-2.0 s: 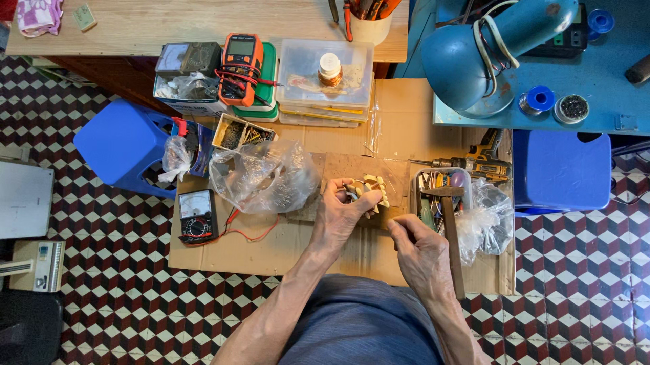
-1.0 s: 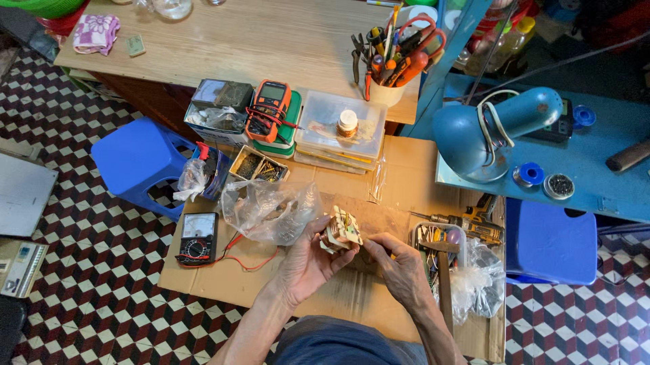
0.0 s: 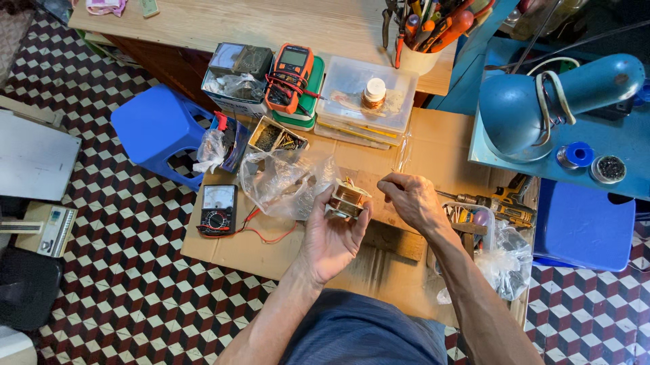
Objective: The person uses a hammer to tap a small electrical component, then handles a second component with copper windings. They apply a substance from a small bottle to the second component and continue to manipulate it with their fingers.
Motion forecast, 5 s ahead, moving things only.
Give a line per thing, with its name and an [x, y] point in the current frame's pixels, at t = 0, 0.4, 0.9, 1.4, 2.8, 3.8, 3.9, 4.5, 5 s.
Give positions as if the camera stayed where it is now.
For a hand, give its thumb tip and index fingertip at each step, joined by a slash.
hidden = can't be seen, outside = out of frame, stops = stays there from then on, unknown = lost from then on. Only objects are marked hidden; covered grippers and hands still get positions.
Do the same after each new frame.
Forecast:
small transformer bobbin with copper windings: [346, 202] [355, 200] [380, 237] [388, 216] [369, 203] [344, 274] [341, 279] [364, 269] [368, 260]
white-capped bottle-like spool of copper wire: [374, 93] [374, 93] [374, 93] [374, 93] [367, 90] [407, 201] stops
blue desk lamp: [543, 104] [543, 104] [543, 104] [543, 104] [543, 104] [543, 104] [543, 104] [543, 104] [552, 95]
left hand: [328, 188]/[351, 193] [334, 188]/[364, 195] [382, 237]/[382, 216] [398, 221]/[403, 204] [374, 189]/[377, 193] [339, 264]/[343, 260] [350, 272]/[352, 269] [374, 279]/[374, 273] [384, 268]/[381, 261]
right hand: [382, 184]/[380, 187] [382, 192]/[379, 192] [391, 177]/[389, 178] [402, 164]/[403, 157] [365, 97]/[376, 78] [381, 122]/[380, 118] [385, 144]/[367, 155] [487, 250]/[465, 248] [618, 39]/outside

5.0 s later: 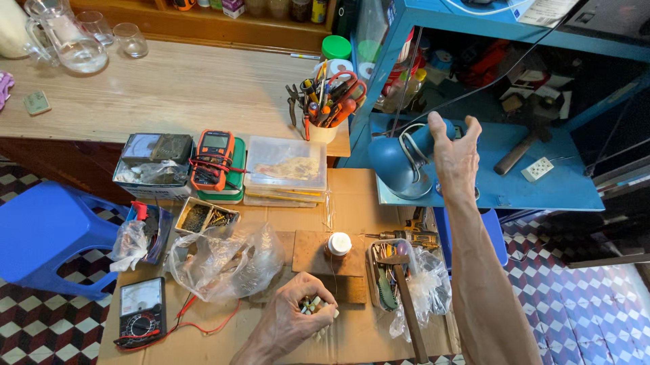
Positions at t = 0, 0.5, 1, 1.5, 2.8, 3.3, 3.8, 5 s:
small transformer bobbin with copper windings: [316, 309] [320, 300] [326, 297] [319, 292] [323, 288] [328, 275] [331, 275] [326, 280]
blue desk lamp: [411, 154] [413, 162] [413, 161] [410, 167] stops
left hand: [331, 311]/[327, 307] [335, 300]/[332, 296] [343, 298]/[339, 297] [332, 294]/[327, 291] [337, 302]/[319, 264] [348, 290]/[330, 264] [335, 280]/[330, 259] [331, 292]/[325, 264]
right hand: [432, 121]/[469, 121] [439, 122]/[440, 133] [441, 122]/[433, 146] [476, 146]/[468, 157] [364, 299]/[351, 299] [366, 290]/[357, 288] [368, 283]/[357, 284] [381, 337]/[372, 333]

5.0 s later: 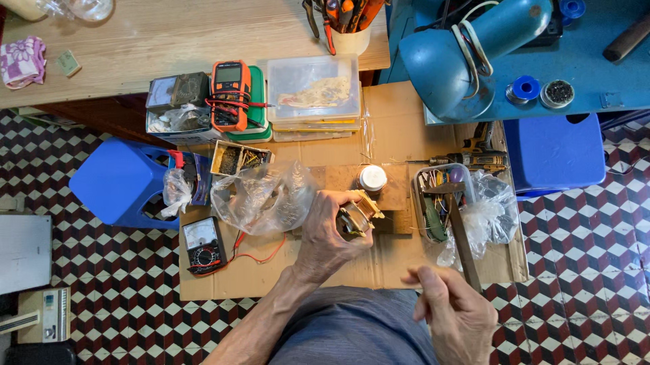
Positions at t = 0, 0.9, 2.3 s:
left hand: [365, 227]/[354, 197] [375, 232]/[353, 202] [353, 208]/[356, 208]
right hand: [427, 272]/[418, 267] [394, 228]/[394, 230] [387, 217]/[386, 219]

